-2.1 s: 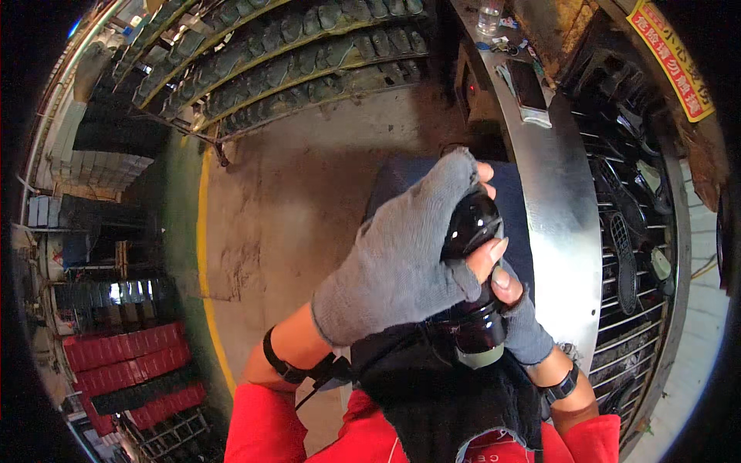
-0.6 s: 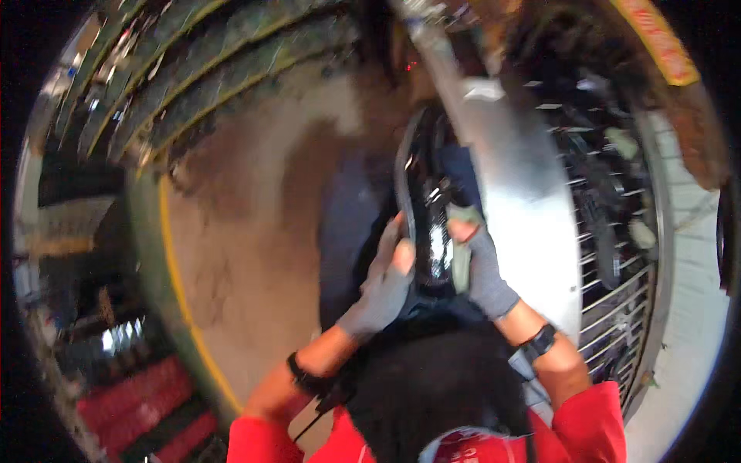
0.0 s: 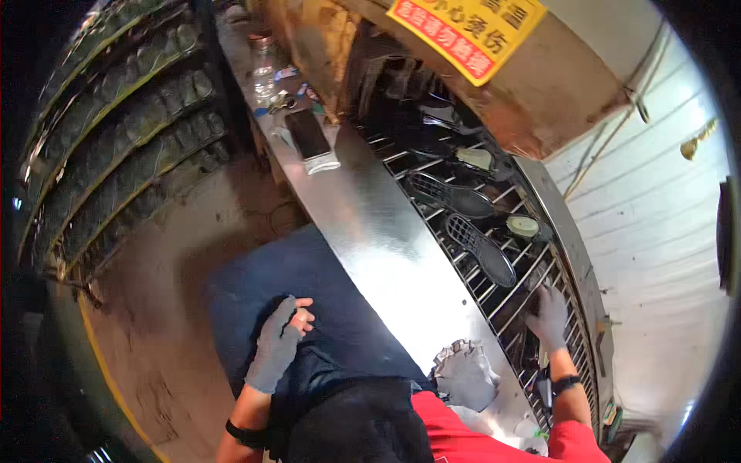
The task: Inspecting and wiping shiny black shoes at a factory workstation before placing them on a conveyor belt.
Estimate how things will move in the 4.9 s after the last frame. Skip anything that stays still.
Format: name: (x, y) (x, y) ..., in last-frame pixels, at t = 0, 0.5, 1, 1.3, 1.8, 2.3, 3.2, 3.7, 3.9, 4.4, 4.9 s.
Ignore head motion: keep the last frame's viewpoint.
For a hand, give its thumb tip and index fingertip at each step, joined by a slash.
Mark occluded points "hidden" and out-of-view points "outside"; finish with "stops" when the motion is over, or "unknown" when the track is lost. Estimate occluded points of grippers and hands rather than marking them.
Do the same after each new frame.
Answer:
glossy black loafer on green last: (535, 330) hidden hidden hidden (530, 381) (530, 381) hidden hidden hidden hidden hidden
glossy black loafer on green last: (524, 228) (524, 228) (528, 236) (541, 244) (344, 333) (342, 339) (299, 357) (306, 377) (300, 380) (266, 405) (360, 330)
black rubber shoe sole: (480, 249) (397, 281) (314, 328) (322, 323) (315, 372) (317, 351) (261, 350) (290, 301) (282, 303) (252, 347) (330, 316)
left hand: (302, 312)/(309, 304) (323, 316)/(337, 308) (320, 328)/(329, 330) (320, 333)/(322, 326) (300, 292)/(294, 261) (290, 275)/(281, 252) (216, 296)/(271, 261) (307, 375)/(277, 314) (301, 382)/(265, 311) (261, 426)/(206, 350) (321, 362)/(304, 287)
right hand: (531, 312)/(543, 283) (435, 311)/(433, 263) (544, 236)/(532, 236) (523, 242)/(521, 236) (385, 362)/(379, 298) (374, 323)/(342, 332) (342, 323)/(313, 331) (344, 358)/(313, 350) (338, 360)/(312, 357) (332, 380)/(318, 370) (376, 344)/(358, 277)

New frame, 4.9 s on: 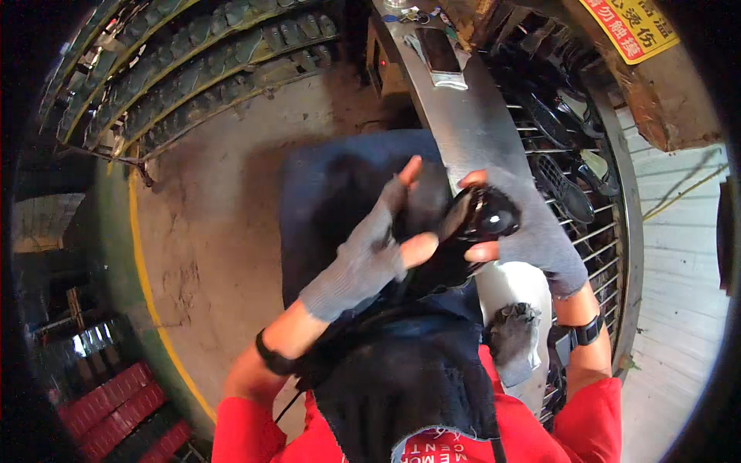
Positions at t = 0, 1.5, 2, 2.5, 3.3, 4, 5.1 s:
glossy black loafer on green last: (477, 226) (434, 328) (401, 353) (364, 261) (379, 251) (370, 245) (399, 249)
black rubber shoe sole: (428, 214) (408, 329) (410, 280) (411, 233) (396, 227) (346, 196) (398, 309)
left hand: (428, 247)/(415, 172) (407, 237)/(418, 267) (355, 185)/(370, 174) (307, 199)/(383, 199) (289, 218)/(375, 202) (388, 262)/(333, 201) (397, 197)/(370, 150)
right hand: (477, 252)/(474, 180) (427, 376)/(434, 284) (415, 394)/(380, 285) (423, 262)/(431, 257) (403, 284)/(413, 200) (415, 260)/(395, 186) (435, 264)/(423, 248)

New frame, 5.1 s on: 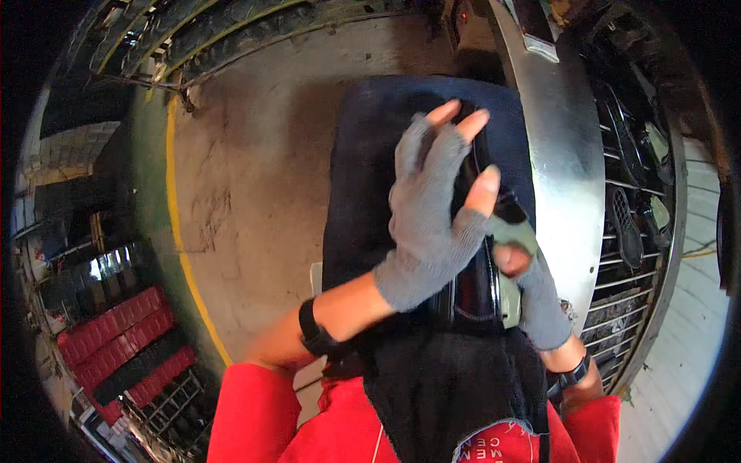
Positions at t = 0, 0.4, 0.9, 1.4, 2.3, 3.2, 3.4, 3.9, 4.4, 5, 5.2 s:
glossy black loafer on green last: (484, 237) (464, 145) (566, 187) (599, 342) hidden (600, 382) stops
black rubber shoe sole: (446, 289) (426, 141) (539, 183) hidden hidden hidden hidden hidden hidden hidden hidden
glossy black loafer on green last: (659, 218) (659, 218) (659, 218) (659, 218) (653, 236) (525, 241) (500, 266) (546, 240) (484, 239) (486, 257) (480, 267)
black rubber shoe sole: (626, 227) (626, 227) (626, 227) (626, 227) (464, 183) (444, 285) (444, 285) (469, 191) (440, 194) (468, 150) (458, 164)
left hand: (486, 172)/(468, 109) (422, 183)/(431, 164) (470, 172)/(490, 171) (456, 174)/(466, 172) (455, 186)/(456, 183) (525, 157)/(522, 124) (482, 150)/(522, 136) (490, 100)/(505, 94) (442, 89)/(509, 102) (510, 269)/(527, 141) (497, 275)/(519, 164)
right hand: (498, 252)/(487, 230) (481, 164)/(456, 157) (585, 208)/(544, 181) (606, 320)/(628, 301) (654, 238)/(648, 235) (547, 312)/(539, 250) (542, 255)/(486, 235) (587, 231)/(519, 221) (530, 218)/(472, 203) (531, 233)/(473, 218) (521, 242)/(462, 225)

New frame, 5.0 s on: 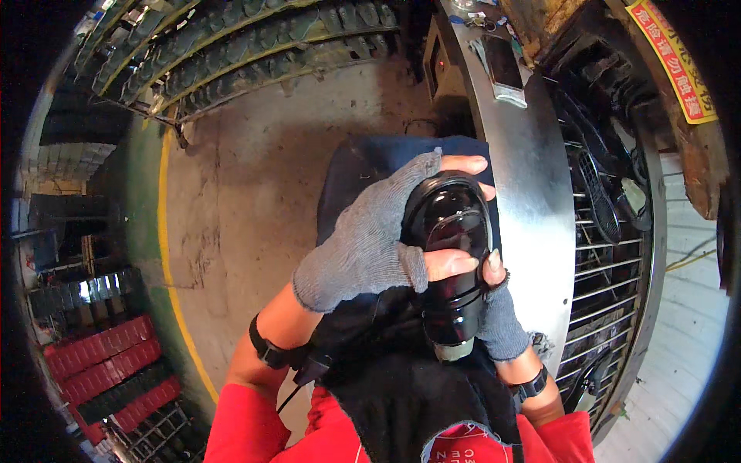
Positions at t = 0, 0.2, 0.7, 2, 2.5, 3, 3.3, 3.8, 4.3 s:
glossy black loafer on green last: (452, 266) (444, 274) (397, 270) (479, 314) (469, 348) (476, 267) (425, 355) (407, 247) (410, 260)
black rubber shoe sole: (438, 181) (429, 193) (381, 202) (425, 315) (427, 347) (433, 266) (440, 249) (450, 223) (448, 233)
left hand: (469, 270)/(478, 163) (460, 278)/(471, 183) (358, 331)/(319, 161) (451, 311)/(453, 271) (434, 270)/(440, 298) (415, 189)/(439, 226) (414, 188)/(413, 164) (349, 196)/(418, 198) (346, 201)/(413, 199)
right hand: (495, 247)/(446, 242) (487, 255)/(435, 247) (494, 291)/(441, 283) (449, 368)/(478, 268) (443, 392)/(467, 309) (527, 236)/(466, 234) (418, 373)/(412, 297) (453, 276)/(483, 269) (459, 272)/(460, 264)

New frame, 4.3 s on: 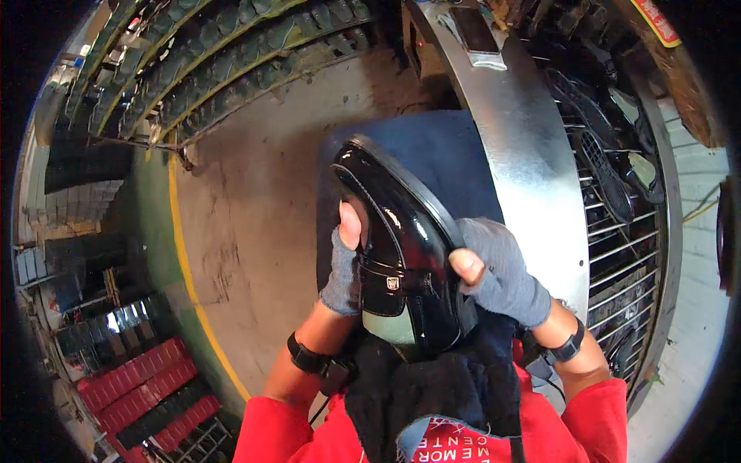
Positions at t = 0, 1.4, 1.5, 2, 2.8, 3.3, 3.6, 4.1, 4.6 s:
glossy black loafer on green last: (399, 255) (398, 240) (399, 241) (405, 238) (410, 145) (359, 116) (349, 126) (422, 112) (427, 190)
black rubber shoe sole: (442, 220) (405, 260) (407, 262) (409, 284) (396, 150) (428, 114) (416, 125) (403, 124) (402, 201)
left hand: (325, 208)/(398, 192) (392, 111)/(415, 128) (393, 116)/(412, 131) (396, 166)/(379, 131) (400, 193)/(399, 169) (335, 166)/(422, 128) (331, 151)/(377, 121) (399, 202)/(382, 135) (391, 212)/(374, 154)
right hand: (446, 263)/(451, 253) (446, 239)/(429, 228) (448, 244)/(431, 232) (464, 259)/(444, 252) (446, 163)/(422, 166) (459, 177)/(432, 147) (432, 162)/(433, 126) (499, 112)/(427, 117) (494, 246)/(446, 227)

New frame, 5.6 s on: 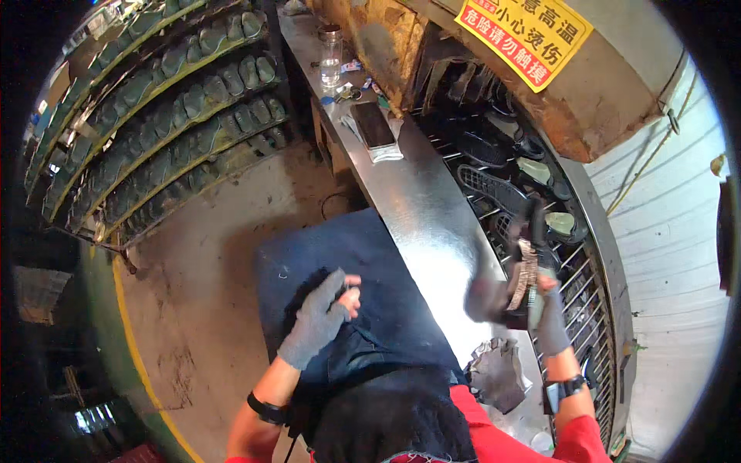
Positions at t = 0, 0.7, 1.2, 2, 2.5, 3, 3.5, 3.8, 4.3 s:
glossy black loafer on green last: (528, 264) (587, 351) stops
glossy black loafer on green last: (564, 226) (564, 226) (564, 226) (529, 281) (378, 345) (430, 312) (364, 337) (367, 340) (366, 359)
black rubber shoe sole: (505, 231) (536, 254) (382, 286) (371, 312) (355, 379) (356, 302) (326, 312) (328, 315) (345, 279)
left hand: (352, 295)/(357, 285) (234, 246)/(234, 238) (375, 285)/(379, 271) (342, 298)/(343, 275) (320, 276)/(361, 239) (330, 235)/(361, 221) (286, 256)/(339, 230) (295, 264)/(350, 238) (369, 370)/(344, 278)
right hand: (548, 278)/(525, 270) (522, 265)/(538, 234) (511, 269)/(517, 234) (545, 300)/(523, 293) (424, 334)/(382, 334) (463, 297)/(418, 303) (404, 311)/(369, 315) (405, 310)/(371, 313) (407, 329)/(373, 339)

